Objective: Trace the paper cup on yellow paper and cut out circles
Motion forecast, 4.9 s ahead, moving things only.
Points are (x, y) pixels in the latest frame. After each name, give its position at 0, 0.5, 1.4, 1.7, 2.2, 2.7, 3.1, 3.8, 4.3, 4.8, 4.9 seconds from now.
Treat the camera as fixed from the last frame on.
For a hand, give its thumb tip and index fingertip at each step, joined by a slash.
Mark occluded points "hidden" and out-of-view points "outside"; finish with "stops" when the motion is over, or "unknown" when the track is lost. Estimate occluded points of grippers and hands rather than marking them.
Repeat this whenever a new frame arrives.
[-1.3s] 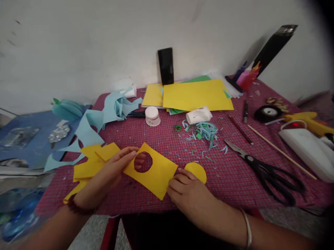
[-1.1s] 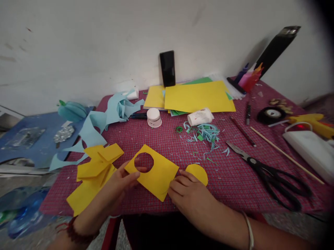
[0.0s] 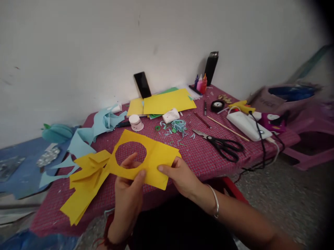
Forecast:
yellow paper piece: (150, 159) (150, 164) (155, 166) (158, 168) (152, 163) (151, 153) (143, 155) (127, 163) (122, 167) (128, 166) (129, 166)
black-handled scissors: (216, 143) (216, 143) (216, 143) (216, 143) (216, 143) (216, 143) (216, 143) (218, 143) (168, 194) (160, 193) (160, 191)
left hand: (143, 169)/(135, 156) (131, 179)/(138, 169) (152, 175)/(144, 167) (156, 174)/(152, 174) (147, 172)/(143, 180) (106, 194)/(107, 185) (145, 158)/(142, 148) (127, 167)/(119, 160) (121, 171)/(115, 162) (128, 170)/(125, 164) (129, 170)/(127, 163)
right hand: (156, 168)/(153, 159) (160, 175)/(157, 162) (165, 174)/(160, 166) (164, 176)/(157, 174) (175, 156)/(173, 157) (164, 160)/(160, 153) (168, 163)/(164, 157) (229, 149)/(226, 140) (173, 223)/(164, 185) (160, 212)/(154, 185) (159, 211)/(154, 185)

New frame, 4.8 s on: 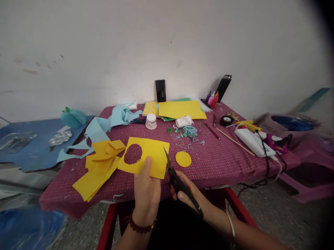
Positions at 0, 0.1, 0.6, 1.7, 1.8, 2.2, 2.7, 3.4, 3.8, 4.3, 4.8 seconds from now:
yellow paper piece: (149, 153) (149, 154) (151, 154) (158, 157) (159, 157) (160, 158) (162, 159) (164, 165) stops
black-handled scissors: (177, 181) (177, 180) (176, 179) (185, 182) (185, 182) (185, 181) (188, 180) (190, 181) (189, 180) (190, 180) (192, 179)
left hand: (149, 157)/(146, 151) (149, 157)/(147, 151) (150, 157)/(148, 152) (161, 160)/(159, 158) (161, 160)/(160, 158) (164, 161)/(162, 158) (166, 161)/(162, 159) (170, 167)/(168, 163) (170, 166)/(168, 161) (171, 167)/(169, 163) (168, 167)/(169, 163)
right hand: (178, 195)/(169, 175) (178, 194)/(169, 175) (179, 193)/(169, 178) (190, 200)/(178, 180) (188, 198)/(178, 177) (187, 195)/(177, 177) (191, 195)/(180, 177) (195, 193)/(182, 182) (194, 194)/(186, 189) (195, 193)/(183, 182) (196, 191)/(185, 183)

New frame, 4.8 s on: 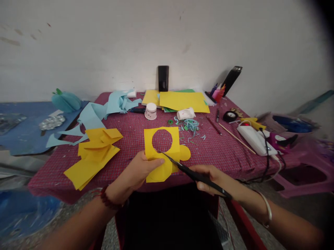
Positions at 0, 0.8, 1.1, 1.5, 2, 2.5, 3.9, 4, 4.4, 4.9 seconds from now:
yellow paper piece: (162, 158) (142, 151) (144, 151) (148, 147) (146, 128) (151, 131) (147, 133) (146, 133) (142, 131) (147, 141)
black-handled scissors: (192, 174) (176, 146) (171, 143) (175, 142) (175, 138) (174, 138) stops
left hand: (167, 161)/(168, 156) (149, 147)/(151, 146) (150, 147)/(152, 145) (153, 143)/(153, 143) (148, 128)/(146, 126) (156, 130)/(153, 129) (152, 132)/(151, 130) (151, 132)/(151, 131) (147, 131)/(146, 130) (149, 144)/(152, 142)
right hand: (195, 187)/(184, 177) (178, 158)/(170, 147) (175, 152)/(165, 145) (176, 150)/(168, 146) (175, 142)/(171, 143) (174, 142)/(173, 147) (173, 140)/(170, 144) (173, 141)/(170, 145) (170, 142)/(170, 144) (171, 143)/(164, 141)

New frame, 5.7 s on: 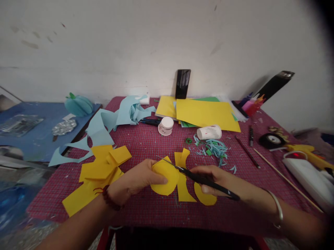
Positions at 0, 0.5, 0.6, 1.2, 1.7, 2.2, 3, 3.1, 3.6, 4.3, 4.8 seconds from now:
yellow paper piece: (165, 177) (162, 174) (162, 172) (190, 204) (172, 216) (162, 210) (161, 202) stops
black-handled scissors: (196, 178) (201, 173) (211, 167) (255, 177) stops
left hand: (167, 184)/(171, 179) (163, 181)/(168, 179) (167, 178)/(170, 172) (199, 208)/(193, 195) (171, 221)/(166, 209) (153, 223)/(157, 224) (155, 207)/(149, 217) (153, 208)/(148, 218) (151, 204)/(149, 213) (152, 211)/(148, 221) (150, 207)/(149, 214)
right hand: (198, 192)/(187, 182) (202, 185)/(193, 173) (216, 178)/(206, 163) (257, 200)/(249, 188) (181, 212)/(188, 218) (173, 219)/(173, 220) (169, 199)/(172, 204) (169, 199)/(172, 204) (168, 197)/(173, 202) (172, 201)/(174, 205) (172, 201)/(175, 205)

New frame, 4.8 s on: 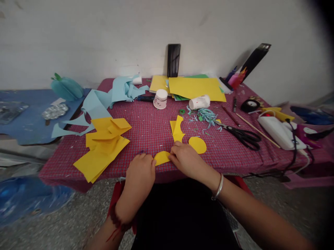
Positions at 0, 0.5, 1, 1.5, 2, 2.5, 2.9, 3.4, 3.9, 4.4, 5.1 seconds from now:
yellow paper piece: (162, 158) (162, 156) (162, 157) (163, 155) (165, 153) (171, 156) (194, 160) (197, 169) (204, 182) (192, 174) (193, 174)
left hand: (153, 160)/(152, 166) (154, 160)/(152, 165) (153, 159)/(151, 163) (160, 161)/(156, 162) (163, 161)/(164, 160) (169, 154)/(171, 154) (193, 161)/(192, 158) (197, 172)/(195, 167) (182, 193)/(205, 203) (174, 165)/(176, 182) (193, 174)/(191, 182)
right hand: (170, 155)/(173, 158) (169, 154)/(172, 156) (169, 154)/(172, 155) (169, 152)/(171, 152) (165, 155)/(165, 149) (187, 142)/(180, 143) (204, 168)/(208, 162) (202, 172)/(208, 178) (213, 181)/(215, 190) (198, 177)/(200, 176) (195, 187)/(187, 185)

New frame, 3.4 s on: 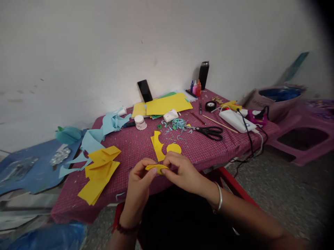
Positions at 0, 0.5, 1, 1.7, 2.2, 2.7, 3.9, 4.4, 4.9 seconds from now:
yellow paper piece: (157, 168) (161, 175) (159, 173) (159, 173) (150, 169) (151, 176) (133, 159) (125, 163) (129, 160)
black-handled scissors: (205, 131) (205, 131) (205, 131) (205, 131) (205, 131) (205, 131) (166, 168) (152, 175) (154, 172)
left hand: (157, 170)/(155, 167) (150, 188)/(158, 187) (143, 170)/(151, 183) (159, 173)/(162, 180) (146, 171)/(148, 180) (162, 173)/(158, 171) (142, 155)/(139, 156) (134, 157)/(132, 158) (138, 155)/(136, 157)
right hand: (163, 169)/(166, 172) (169, 173)/(165, 178) (160, 174)/(166, 173) (156, 180)/(157, 183) (167, 166)/(173, 171) (162, 168)/(163, 170) (170, 182)/(159, 167) (152, 188)/(145, 169) (156, 184)/(149, 168)

